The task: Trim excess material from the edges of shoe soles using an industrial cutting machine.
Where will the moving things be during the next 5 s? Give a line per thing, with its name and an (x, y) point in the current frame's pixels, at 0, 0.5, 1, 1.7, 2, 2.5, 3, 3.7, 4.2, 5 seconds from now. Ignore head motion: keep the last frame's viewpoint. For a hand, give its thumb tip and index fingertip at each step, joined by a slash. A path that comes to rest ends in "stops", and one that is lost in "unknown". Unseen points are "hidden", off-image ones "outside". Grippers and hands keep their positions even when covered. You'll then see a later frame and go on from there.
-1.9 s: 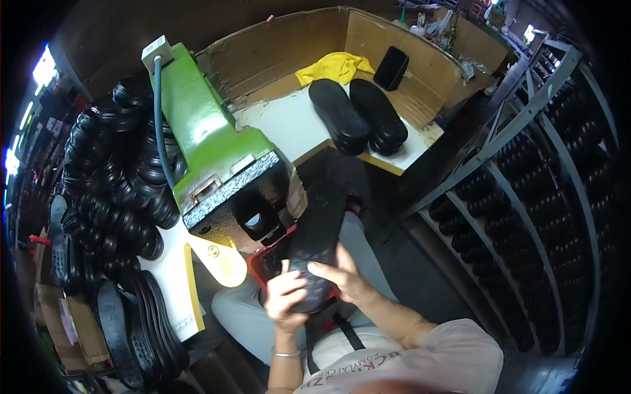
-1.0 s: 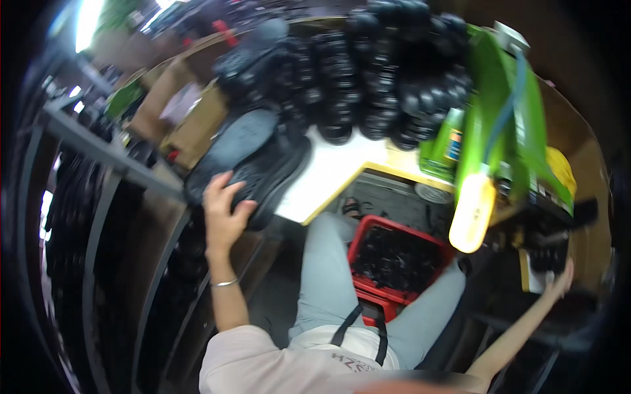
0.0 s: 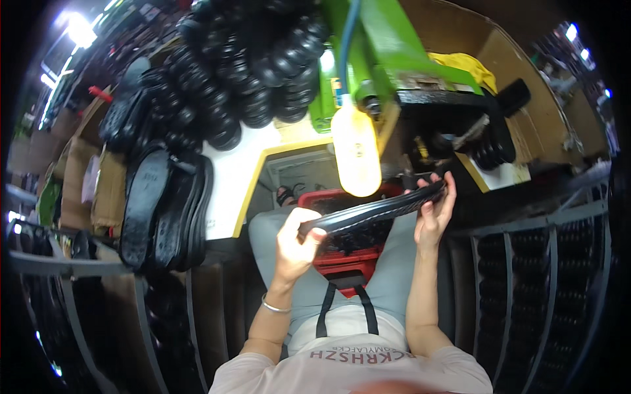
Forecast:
black rubber shoe sole: (373, 211) (369, 192) (344, 195) (378, 198) (400, 189) (371, 193) (396, 185) (361, 193) (360, 197) (404, 191)
left hand: (330, 229)/(319, 221) (340, 209)/(319, 194) (308, 217)/(301, 201) (370, 211)/(360, 193) (377, 204)/(368, 190) (311, 207)/(294, 193) (365, 205)/(342, 184) (313, 210)/(295, 199) (341, 222)/(329, 197) (375, 212)/(359, 188)
right hand: (426, 202)/(447, 173) (421, 191)/(444, 167) (365, 203)/(404, 177) (386, 206)/(386, 192) (429, 192)/(448, 178) (413, 199)/(446, 172) (451, 198)/(483, 180) (413, 202)/(442, 174) (371, 206)/(393, 186) (434, 195)/(451, 189)

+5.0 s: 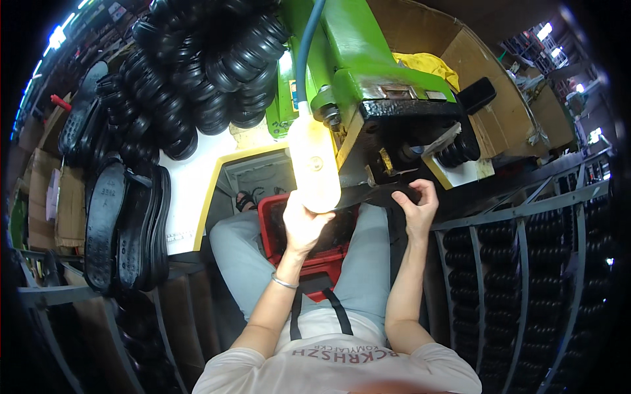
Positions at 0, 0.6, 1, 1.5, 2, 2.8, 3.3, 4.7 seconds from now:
black rubber shoe sole: (363, 195) (325, 216) (516, 155) (469, 154) (469, 116) stops
black rubber shoe sole: (133, 229) (133, 229) (133, 229) (133, 229) (133, 230) (360, 194) (293, 204) (352, 198)
left hand: (334, 215)/(315, 191) (287, 249)/(270, 243) (391, 272)/(400, 253) (340, 243)/(337, 229) (160, 264)/(147, 260) (310, 214)/(300, 193) (247, 221)/(239, 210) (316, 217)/(301, 193)
right hand: (393, 193)/(411, 186) (349, 214)/(377, 179) (467, 190)/(478, 162) (494, 140)/(488, 135) (479, 159)/(486, 154) (402, 188)/(432, 160) (338, 206)/(375, 171) (388, 194)/(406, 179)

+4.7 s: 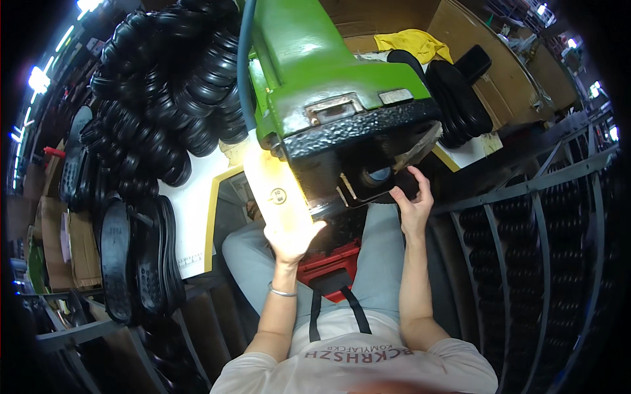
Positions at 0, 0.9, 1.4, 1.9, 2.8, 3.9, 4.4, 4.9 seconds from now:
black rubber shoe sole: (350, 200) (341, 211) (358, 199) (365, 198) (302, 216) (367, 193) (331, 214) (369, 194)
left hand: (316, 225)/(298, 202) (301, 233)/(274, 224) (316, 217)/(298, 212) (348, 209)/(308, 196) (258, 236)/(243, 225) (326, 220)/(303, 200) (294, 250)/(270, 237) (315, 221)/(301, 201)
right hand: (390, 188)/(407, 168) (379, 208)/(413, 181) (409, 187)/(436, 167) (422, 179)/(431, 157) (342, 214)/(371, 181) (404, 184)/(422, 173) (372, 200)/(393, 169) (408, 188)/(438, 162)

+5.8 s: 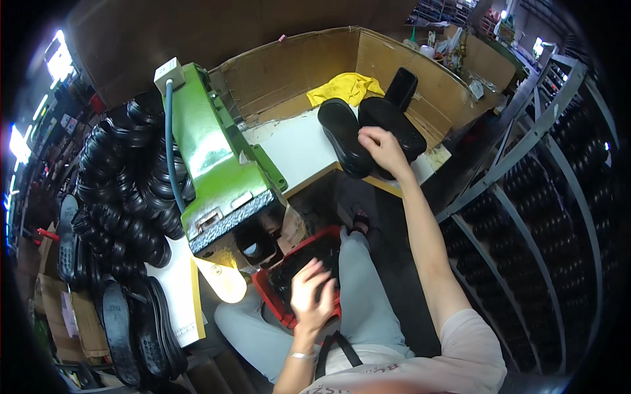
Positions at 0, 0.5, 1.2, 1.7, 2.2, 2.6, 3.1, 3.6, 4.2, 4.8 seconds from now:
black rubber shoe sole: (150, 330) (150, 330) (139, 343) (264, 308) (302, 252) (255, 280) (280, 267) (296, 256) (301, 254) (266, 279)
left hand: (328, 281)/(323, 275) (181, 351)/(165, 346) (168, 372)/(163, 372) (240, 350)/(226, 343) (278, 284)/(256, 275) (239, 306)/(218, 295) (276, 275)/(264, 265) (296, 267)/(281, 261) (266, 279)/(248, 274) (241, 306)/(221, 302)
right hand: (361, 143)/(362, 135) (377, 152)/(377, 133) (339, 229)/(337, 224) (305, 273)/(304, 228) (334, 232)/(358, 187) (290, 266)/(310, 222) (282, 269)/(297, 243) (311, 257)/(312, 239) (336, 234)/(353, 201) (304, 264)/(314, 235)

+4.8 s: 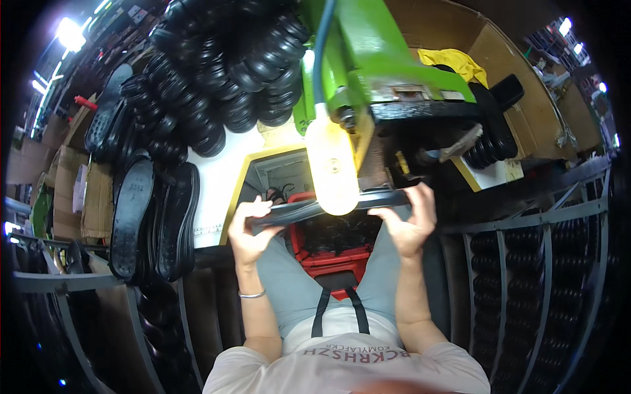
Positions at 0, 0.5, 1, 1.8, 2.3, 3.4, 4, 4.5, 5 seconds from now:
black rubber shoe sole: (330, 207) (386, 186) (315, 203) (358, 198) (390, 198) (510, 120) (497, 118) stops
black rubber shoe sole: (176, 221) (176, 221) (176, 221) (176, 221) (176, 221) (176, 212) (179, 220) (321, 221) (361, 197)
left hand: (285, 227)/(265, 215) (358, 201)/(345, 189) (286, 223)/(261, 213) (358, 213)/(341, 194) (339, 217)/(321, 195) (185, 265)/(163, 247) (168, 269)/(158, 268) (275, 253)/(265, 239) (309, 219)/(298, 198)
right hand: (375, 207)/(403, 183) (445, 193)/(475, 172) (379, 208)/(407, 181) (364, 208)/(368, 187) (423, 198)/(462, 166) (512, 125)/(508, 114) (382, 191)/(382, 178) (371, 232)/(394, 200) (404, 195)/(441, 166)

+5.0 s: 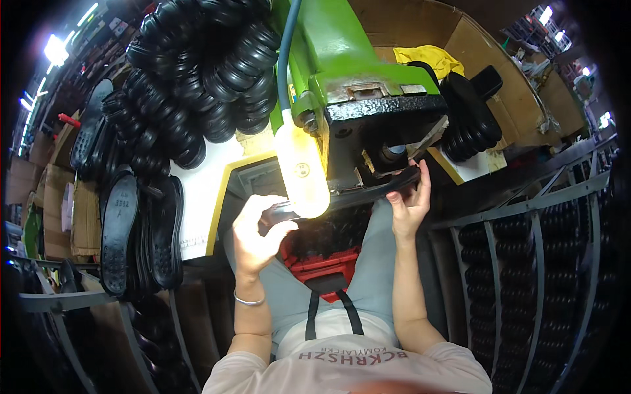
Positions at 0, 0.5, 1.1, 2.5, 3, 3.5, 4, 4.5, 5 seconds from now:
black rubber shoe sole: (343, 198) (291, 209) (338, 200) (359, 199) (301, 211) (379, 192) (308, 208) (311, 202) (342, 200)
left hand: (293, 223)/(281, 203) (249, 236)/(236, 214) (329, 212)/(322, 200) (316, 210)/(302, 202) (248, 228)/(232, 222) (357, 204)/(333, 191) (277, 224)/(252, 221) (319, 207)/(311, 198) (344, 211)/(324, 196)
right hand: (386, 193)/(422, 161) (332, 207)/(370, 174) (337, 211)/(352, 187) (398, 199)/(424, 184) (350, 210)/(375, 183) (423, 197)/(451, 179) (352, 207)/(376, 183) (339, 206)/(355, 185) (372, 198)/(386, 190)

